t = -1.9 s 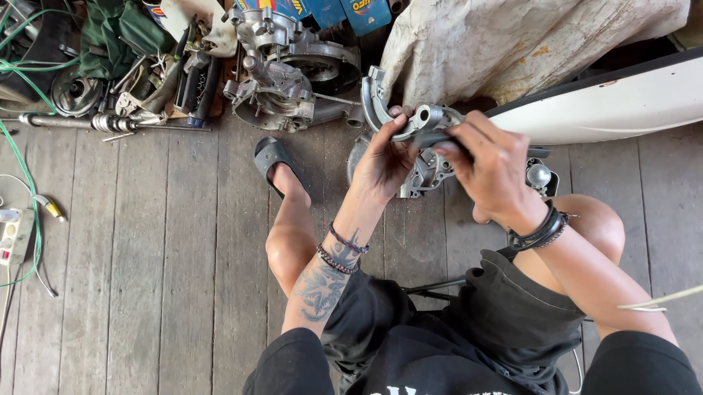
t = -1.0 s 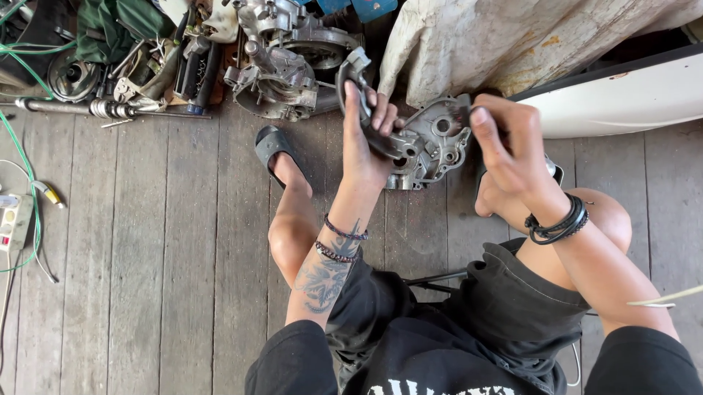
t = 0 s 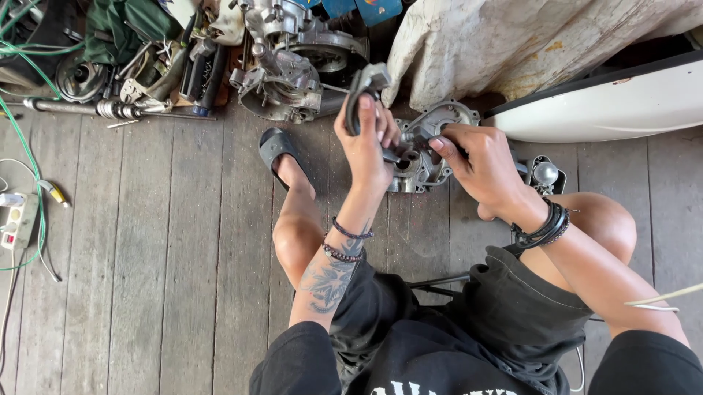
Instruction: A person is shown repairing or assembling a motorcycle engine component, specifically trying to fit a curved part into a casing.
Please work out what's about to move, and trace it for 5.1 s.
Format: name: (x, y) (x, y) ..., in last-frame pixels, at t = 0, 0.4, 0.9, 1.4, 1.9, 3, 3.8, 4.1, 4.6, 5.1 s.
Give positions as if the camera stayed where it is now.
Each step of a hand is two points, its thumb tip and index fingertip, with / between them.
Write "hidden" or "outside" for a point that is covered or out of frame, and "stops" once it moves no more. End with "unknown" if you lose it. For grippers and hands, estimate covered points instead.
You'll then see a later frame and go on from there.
curved metal brake shoe: (362, 115) (370, 114) (358, 114) (356, 111) (374, 114) (384, 124) (377, 122) (384, 123) (389, 122) (380, 102)
black wire brush: (461, 151) (461, 151) (461, 151) (465, 143) (472, 121) (478, 122) (486, 105) (497, 106) (512, 103) (494, 123)
left hand: (361, 94)/(378, 113) (372, 94)/(384, 118) (348, 89)/(370, 115) (332, 84)/(360, 104) (375, 91)/(380, 87) (381, 97)/(384, 124) (363, 91)/(372, 122) (366, 89)/(375, 122) (366, 83)/(376, 115) (348, 80)/(374, 84)
right hand: (434, 133)/(453, 161) (433, 133)/(452, 158) (432, 138)/(440, 152) (438, 135)/(443, 139) (451, 121)/(453, 123) (456, 113)/(459, 124) (496, 93)/(479, 115) (472, 111)/(476, 105) (523, 81)/(498, 111) (481, 124)/(495, 127)

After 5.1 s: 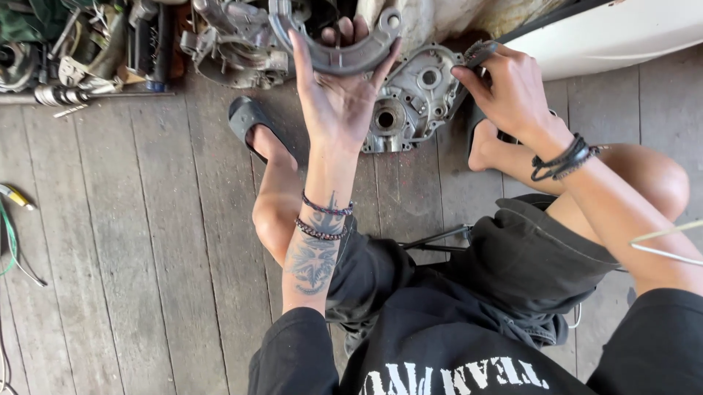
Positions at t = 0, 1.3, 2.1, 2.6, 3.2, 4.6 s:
curved metal brake shoe: (335, 60) (308, 54) (301, 59) (301, 68) (303, 71) (289, 59)
left hand: (292, 38)/(324, 39) (273, 37)/(293, 33) (270, 46)/(289, 39) (271, 51)/(286, 50) (276, 54)/(288, 55) (289, 58)/(280, 29)
right hand: (458, 71)/(473, 73) (578, 39)/(586, 39) (532, 150)/(538, 143) (525, 137)/(525, 148) (553, 167)/(551, 162) (644, 155)/(633, 147)

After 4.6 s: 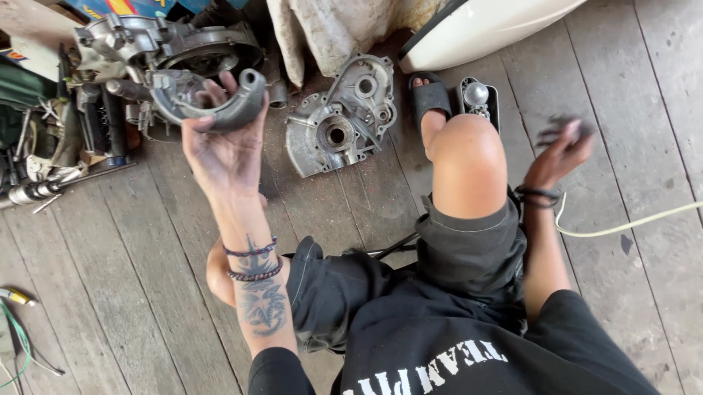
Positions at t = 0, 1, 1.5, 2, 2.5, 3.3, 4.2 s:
curved metal brake shoe: (209, 113) (183, 159) (184, 166) (194, 158) (193, 151) (201, 146) (194, 148)
dark-handled screwdriver: (562, 129) (375, 166) (349, 179) (324, 193) (304, 204) (315, 185) (330, 169)
left hand: (204, 114)/(195, 86) (206, 165)/(185, 147) (188, 158)/(212, 167) (201, 143)/(222, 162) (199, 134)/(223, 162) (203, 126)/(224, 146) (192, 126)/(211, 142)
right hand: (576, 121)/(566, 115) (327, 154)/(346, 148) (317, 193)/(323, 169) (301, 199)/(302, 181) (279, 207)/(285, 189) (292, 186)/(294, 169) (306, 163)/(303, 157)

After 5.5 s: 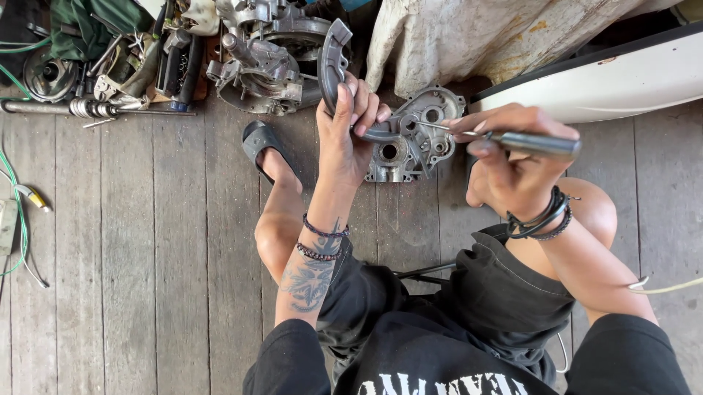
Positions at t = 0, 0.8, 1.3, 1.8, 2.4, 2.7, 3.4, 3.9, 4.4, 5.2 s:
curved metal brake shoe: (341, 101) (355, 105) (357, 108) (357, 109) (337, 114) (321, 111) (340, 105) (342, 103) (338, 103) (353, 102)
dark-handled screwdriver: (500, 138) (490, 145) (482, 150) (476, 152) (462, 165) (488, 162) (445, 174) (456, 164) (463, 167) (477, 158)
left hand: (342, 87)/(352, 94) (365, 105)/(374, 105) (374, 111)/(375, 121) (368, 113)/(371, 124) (342, 112)/(350, 130) (327, 98)/(334, 127) (360, 101)/(361, 115) (366, 103)/(363, 100) (361, 103)/(359, 96) (366, 112)/(376, 97)
right hand: (468, 141)/(481, 128) (462, 161)/(470, 150) (452, 156)/(458, 153) (444, 157)/(452, 151) (431, 166)/(442, 162) (463, 166)/(464, 159) (423, 161)/(430, 160) (433, 154)/(440, 152) (436, 152)/(445, 150) (450, 148)/(462, 142)

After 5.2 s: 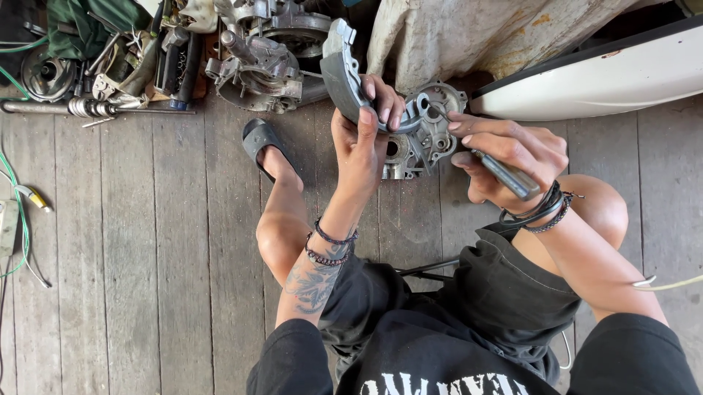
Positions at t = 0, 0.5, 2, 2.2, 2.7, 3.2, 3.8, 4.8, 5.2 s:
curved metal brake shoe: (354, 101) (350, 102) (369, 103) (370, 103) (367, 111) (365, 111) (356, 110) (408, 112) (410, 115)
dark-handled screwdriver: (480, 157) (466, 167) (497, 142) (484, 151) (486, 153) (498, 141) (483, 152) (522, 156) (528, 148)
left hand: (367, 111)/(377, 96) (335, 92)/(359, 89) (387, 121)/(392, 110) (402, 129)/(395, 118) (411, 135)/(394, 128) (413, 136)/(390, 127) (397, 131)/(380, 122) (414, 123)/(434, 105) (418, 124)/(433, 108)
right hand: (452, 147)/(465, 140) (440, 157)/(448, 159) (467, 145)/(480, 136) (453, 151)/(469, 141) (462, 151)/(473, 144) (469, 141)/(481, 134) (454, 148)/(467, 141) (493, 145)/(492, 139) (502, 144)/(504, 132)

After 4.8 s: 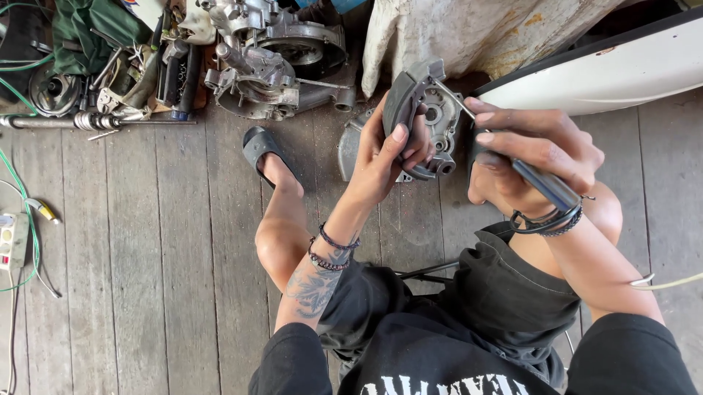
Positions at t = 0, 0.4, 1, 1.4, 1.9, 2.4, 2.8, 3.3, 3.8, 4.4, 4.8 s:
curved metal brake shoe: (400, 115) (401, 118) (404, 118) (409, 123) (399, 124) (403, 125) (408, 123) (380, 100) (332, 94) (312, 104) (310, 102)
dark-handled screwdriver: (511, 157) (517, 148) (518, 154) (599, 129) (533, 143) (532, 132) (488, 143) (615, 88) (485, 130) (492, 108) (478, 97)
left hand: (406, 126)/(425, 108) (409, 127)/(424, 111) (411, 128)/(424, 113) (433, 129)/(417, 104) (404, 110)/(412, 94) (408, 112)/(418, 99) (416, 120)/(427, 105) (410, 106)/(390, 83) (300, 77)/(323, 63) (289, 87)/(297, 79) (293, 88)/(298, 84)
right hand: (482, 146)/(481, 141) (490, 145)/(493, 134) (488, 151)/(488, 137) (577, 136)/(580, 113) (487, 134)/(505, 127) (497, 129)/(508, 125) (456, 152)/(465, 143) (636, 85)/(609, 79) (468, 136)/(473, 128) (484, 103)/(485, 105) (469, 92)/(473, 94)

